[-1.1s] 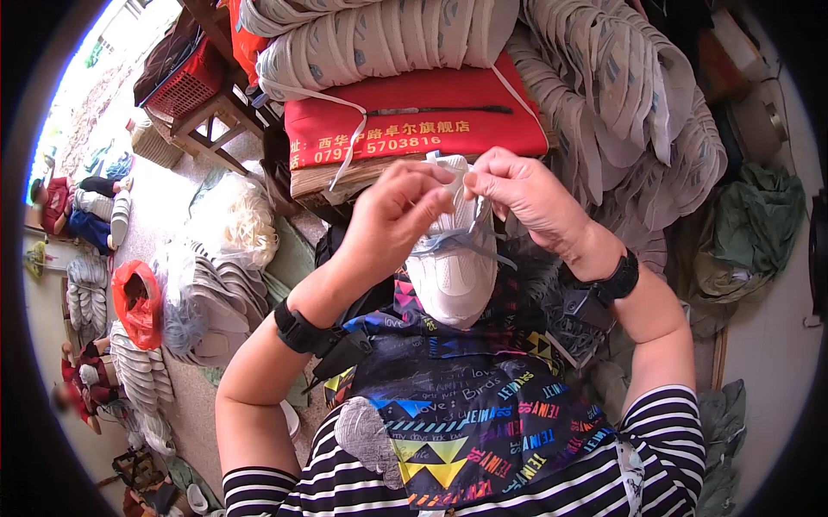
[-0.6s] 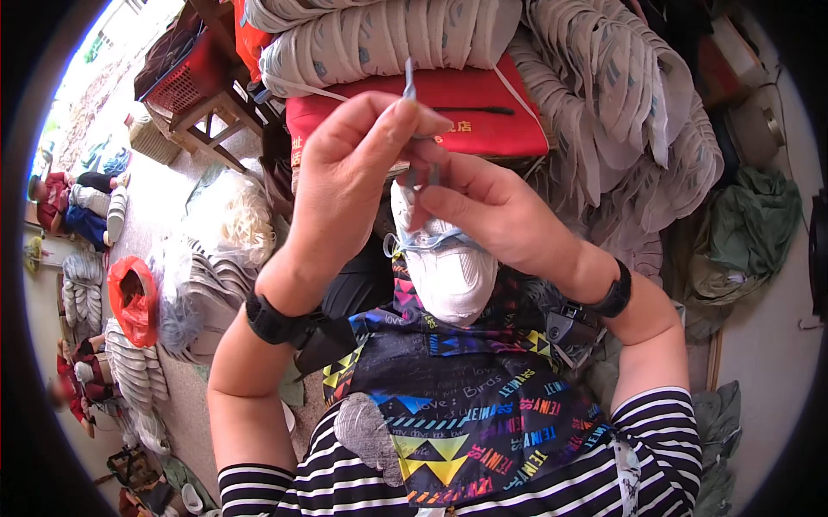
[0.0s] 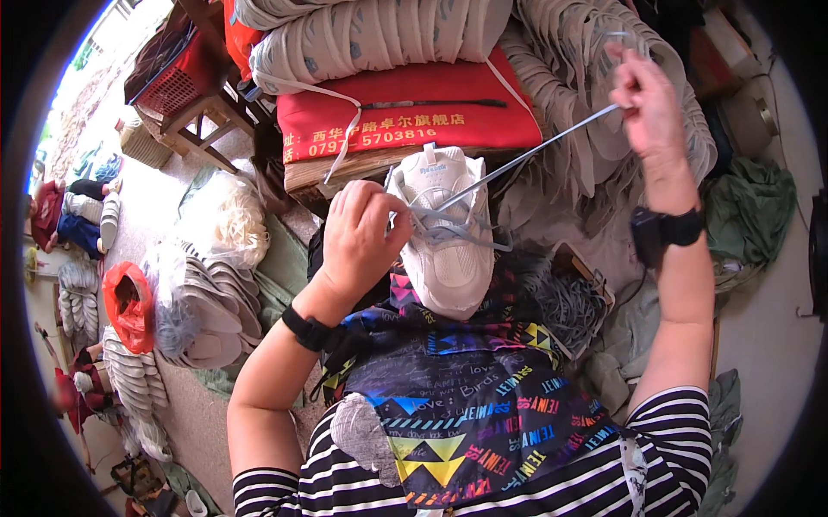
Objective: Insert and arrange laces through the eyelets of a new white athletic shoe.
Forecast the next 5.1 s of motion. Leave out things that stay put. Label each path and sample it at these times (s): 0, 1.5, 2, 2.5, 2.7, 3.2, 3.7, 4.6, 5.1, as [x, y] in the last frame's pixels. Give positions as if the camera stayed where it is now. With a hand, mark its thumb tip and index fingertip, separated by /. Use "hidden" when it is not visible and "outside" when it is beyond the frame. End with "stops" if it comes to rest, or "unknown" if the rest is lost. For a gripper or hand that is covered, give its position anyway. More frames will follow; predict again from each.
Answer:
left hand: [396, 215]/[394, 209] [181, 227]/[181, 228] [401, 231]/[390, 215] [405, 229]/[392, 219] [384, 225]/[382, 216] [280, 259]/[279, 257] [234, 298]/[234, 285] [398, 218]/[406, 222] [404, 227]/[405, 239]
right hand: [629, 59]/[614, 52] [474, 196]/[474, 200] [473, 209]/[479, 196] [480, 201]/[484, 191] [495, 199]/[498, 194] [583, 190]/[573, 191] [651, 223]/[650, 224] [484, 205]/[484, 207] [485, 215]/[473, 186]

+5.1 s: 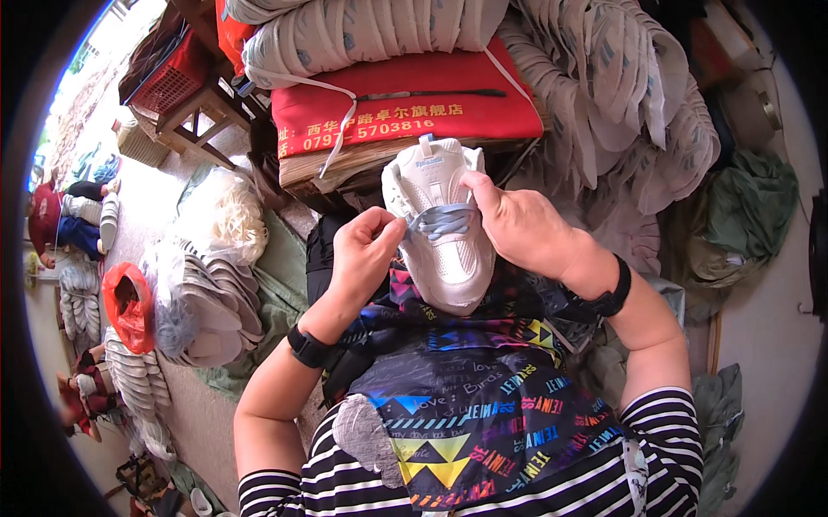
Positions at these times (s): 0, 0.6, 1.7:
left hand: [402, 220]/[403, 233] [404, 220]/[392, 222] [413, 214]/[409, 206]
right hand: [485, 207]/[472, 177] [480, 184]/[473, 177] [469, 196]/[465, 195]

